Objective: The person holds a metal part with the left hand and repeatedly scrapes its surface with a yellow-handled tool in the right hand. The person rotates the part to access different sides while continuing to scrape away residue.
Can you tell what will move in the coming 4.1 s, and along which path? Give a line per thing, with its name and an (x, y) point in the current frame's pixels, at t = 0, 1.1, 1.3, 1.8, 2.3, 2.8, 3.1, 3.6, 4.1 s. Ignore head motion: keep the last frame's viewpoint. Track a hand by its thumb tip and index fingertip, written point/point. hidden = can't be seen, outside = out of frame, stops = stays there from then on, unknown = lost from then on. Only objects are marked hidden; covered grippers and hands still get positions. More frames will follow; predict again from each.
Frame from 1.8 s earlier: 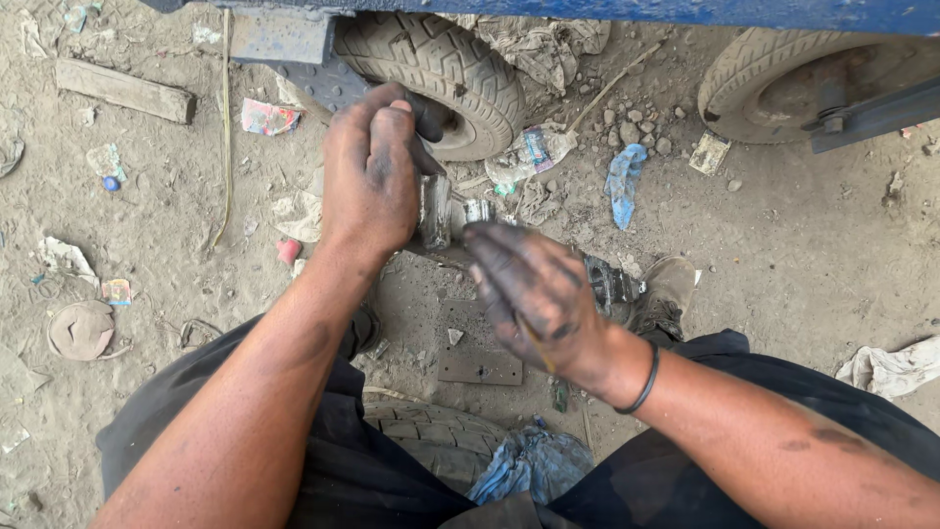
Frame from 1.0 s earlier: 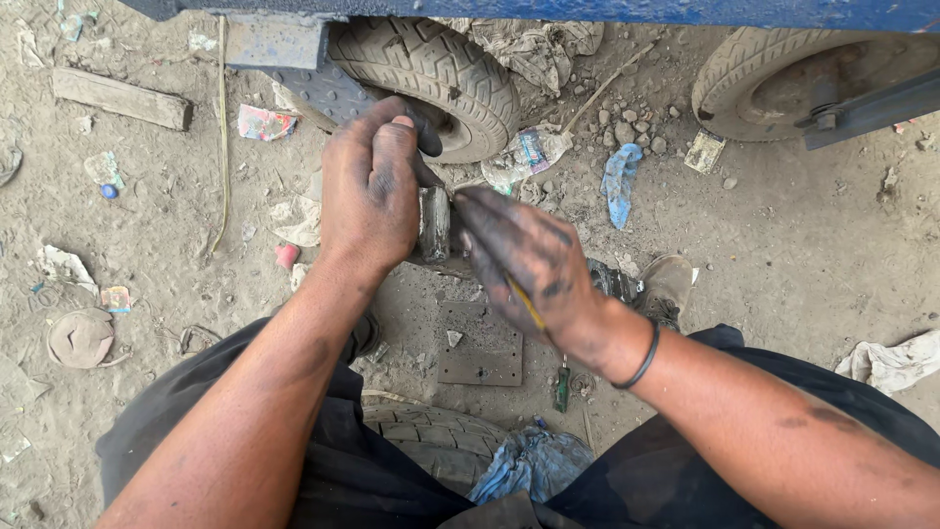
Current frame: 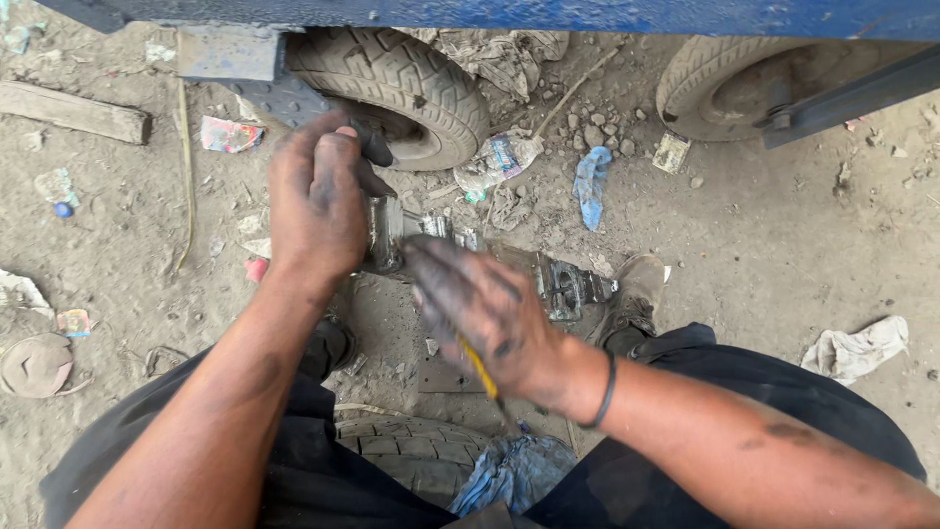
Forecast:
ribbed grey metal casing: (458, 244) (464, 248) (469, 246) (464, 239) (458, 238) (456, 238) (457, 245) (420, 253) (426, 260)
yellow scraper blade: (474, 361) (477, 408) (476, 422) (484, 371) (486, 361) (487, 352) (483, 359) (501, 286) (517, 219)
left hand: (343, 129)/(381, 156) (329, 112)/(366, 119) (327, 109)/(357, 116) (321, 115)/(360, 137) (335, 113)/(373, 147) (333, 117)/(368, 151) (333, 120)/(368, 155) (331, 118)/(372, 151) (343, 128)/(372, 160)
right hand: (422, 279)/(408, 241) (408, 343)/(397, 301) (405, 361)/(394, 307) (433, 318)/(410, 267) (429, 283)/(408, 258) (435, 294)/(403, 260) (424, 290)/(400, 259) (433, 275)/(417, 248) (428, 234)/(412, 230)

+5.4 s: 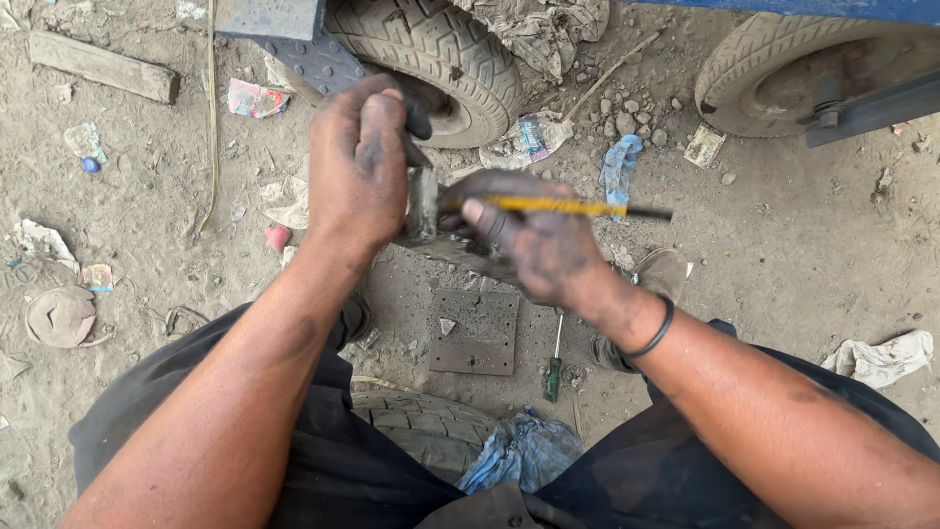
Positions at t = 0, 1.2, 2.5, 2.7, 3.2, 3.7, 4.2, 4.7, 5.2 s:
ribbed grey metal casing: (458, 241) (476, 237) (479, 237) stops
yellow scraper blade: (558, 206) (579, 168) (570, 197) (562, 193) (565, 199) (571, 194) (570, 179) stops
left hand: (386, 95)/(414, 133) (389, 88)/(413, 128) (373, 92)/(402, 133) (370, 90)/(399, 131) (369, 91)/(405, 127) (373, 87)/(404, 114) (378, 93)/(404, 122) stops
right hand: (467, 214)/(449, 216) (493, 194)/(494, 198) (491, 213)/(476, 203) (490, 206)/(478, 196) (486, 204)/(478, 200) (498, 195)/(485, 190) (489, 203)/(479, 191) (494, 194)/(482, 190) (492, 189)/(484, 192)

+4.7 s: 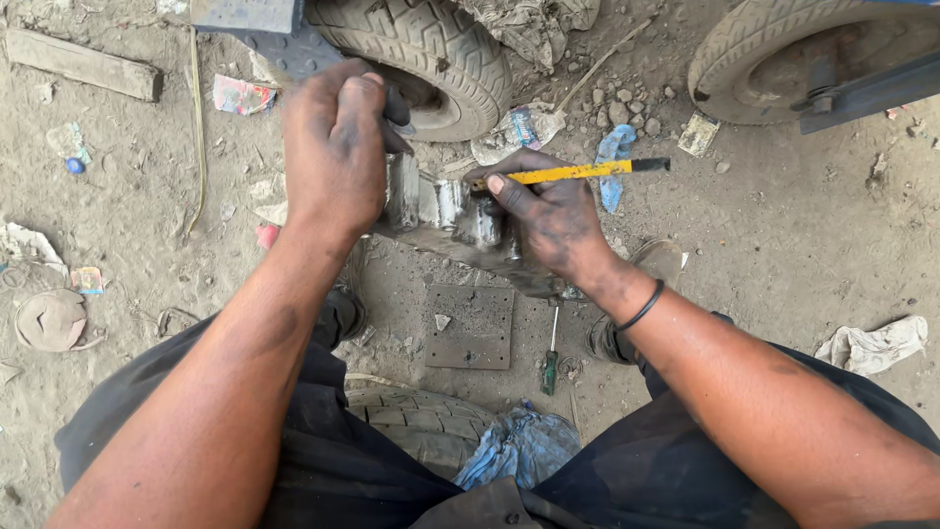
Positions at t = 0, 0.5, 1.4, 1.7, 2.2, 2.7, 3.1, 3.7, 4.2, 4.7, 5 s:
yellow scraper blade: (568, 173) (566, 172) (568, 173) (561, 175) (561, 171) (569, 176) (563, 176) (565, 171) (563, 190) (555, 180) (559, 190)
right hand: (485, 186)/(474, 182) (483, 182)/(476, 184) (481, 190)/(473, 186) (481, 187)/(481, 188) (481, 188)/(474, 181) (484, 195)/(474, 188) (484, 194)/(471, 189) (490, 174)/(487, 180) (478, 205)/(464, 198) (481, 196)/(472, 195) (478, 206)/(470, 193)

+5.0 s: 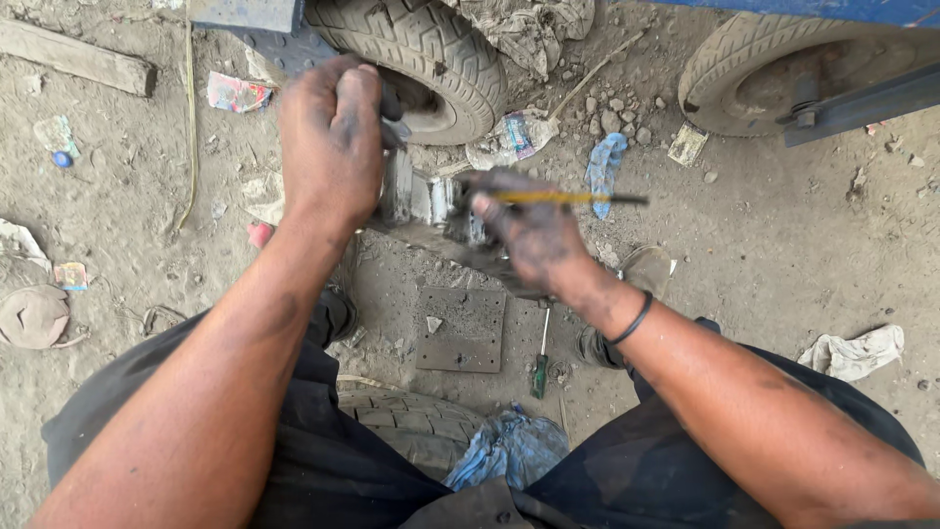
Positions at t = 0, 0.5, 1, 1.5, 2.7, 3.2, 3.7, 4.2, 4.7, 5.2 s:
yellow scraper blade: (558, 197) (562, 191) (540, 209) (564, 181) (572, 186) (580, 156) (556, 197) (555, 187) (559, 185) (530, 193)
left hand: (360, 72)/(384, 114) (352, 72)/(379, 116) (354, 65)/(378, 105) (359, 68)/(381, 115) (382, 84)/(402, 118) (379, 79)/(393, 123) (386, 92)/(381, 105) (376, 101)/(370, 114) (396, 113)/(385, 125) (398, 119)/(386, 129)
right hand: (478, 210)/(470, 198) (475, 214)/(465, 209) (463, 223)/(457, 218) (487, 195)/(476, 195) (495, 185)/(489, 195) (507, 171)/(503, 181) (487, 227)/(486, 225) (500, 216)/(510, 223) (501, 217)/(508, 222) (494, 237)/(496, 245)

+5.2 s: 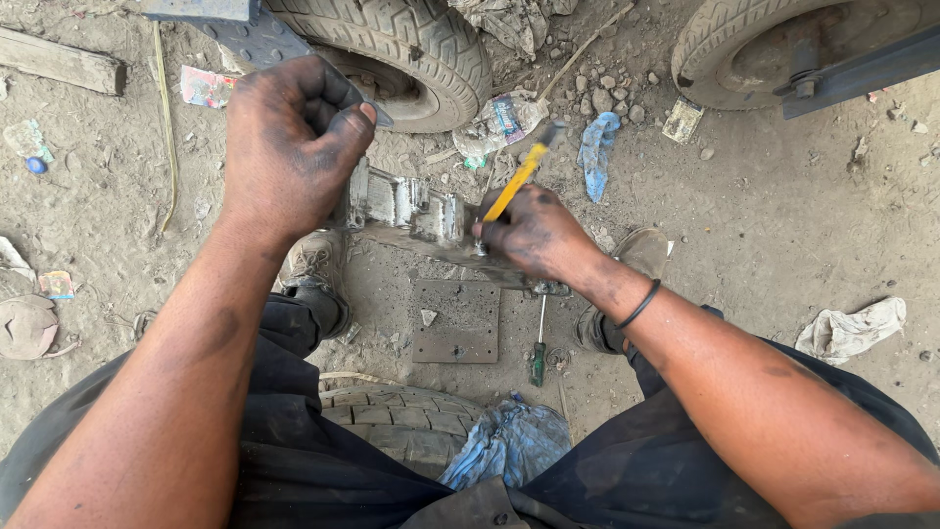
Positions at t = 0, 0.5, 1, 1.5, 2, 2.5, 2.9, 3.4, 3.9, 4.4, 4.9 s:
yellow scraper blade: (515, 182) (539, 160) (530, 160) (536, 155) (524, 163) (536, 157) (539, 159) (524, 173) (525, 172) (539, 165) (544, 185)
left hand: (368, 110)/(356, 122) (378, 112)/(363, 127) (376, 110)/(359, 126) (372, 109)/(359, 126) (369, 106)/(354, 120) (366, 105)/(351, 123) (368, 108)/(351, 123) (371, 105)/(358, 126) (371, 108)/(355, 124) (365, 104)/(348, 123) (354, 95)/(351, 109)
right hand: (479, 230)/(483, 237) (523, 222)/(503, 218) (495, 222)/(487, 225) (505, 216)/(498, 221) (485, 215)/(493, 225) (486, 213)/(494, 222) (488, 207)/(494, 211) (481, 233)/(480, 214) (478, 226)/(472, 214) (481, 204)/(494, 213) (480, 204)/(484, 226)

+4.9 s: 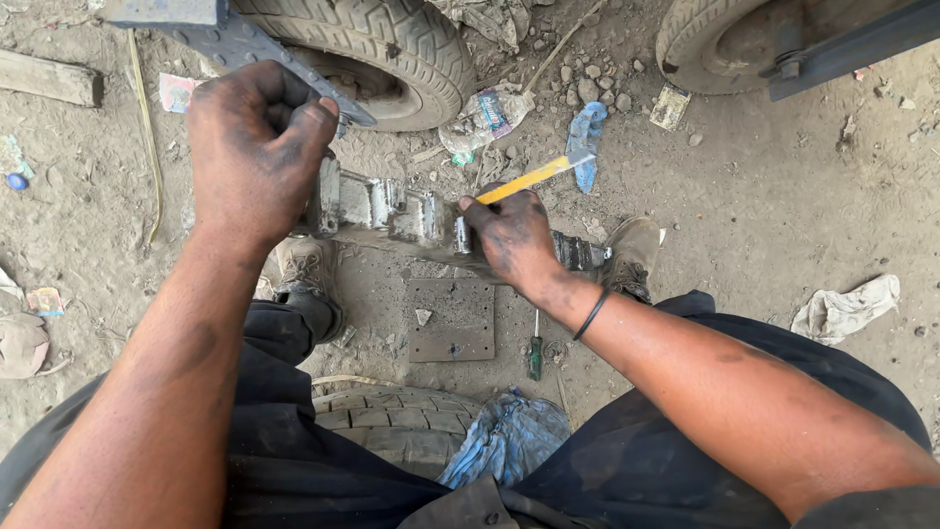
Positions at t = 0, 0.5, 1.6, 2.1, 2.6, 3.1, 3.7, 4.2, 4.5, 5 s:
yellow scraper blade: (526, 181) (518, 164) (512, 177) (516, 185) (515, 183) (523, 169) (522, 183) (510, 197) stops
right hand: (463, 204)/(469, 225) (460, 197)/(454, 195) (460, 202)/(461, 221) (464, 193)/(457, 227) (472, 204)/(458, 217) (453, 199)/(448, 222) (458, 209)/(454, 226) (456, 223)/(454, 237) (451, 223)/(450, 237) (460, 226)/(463, 247)

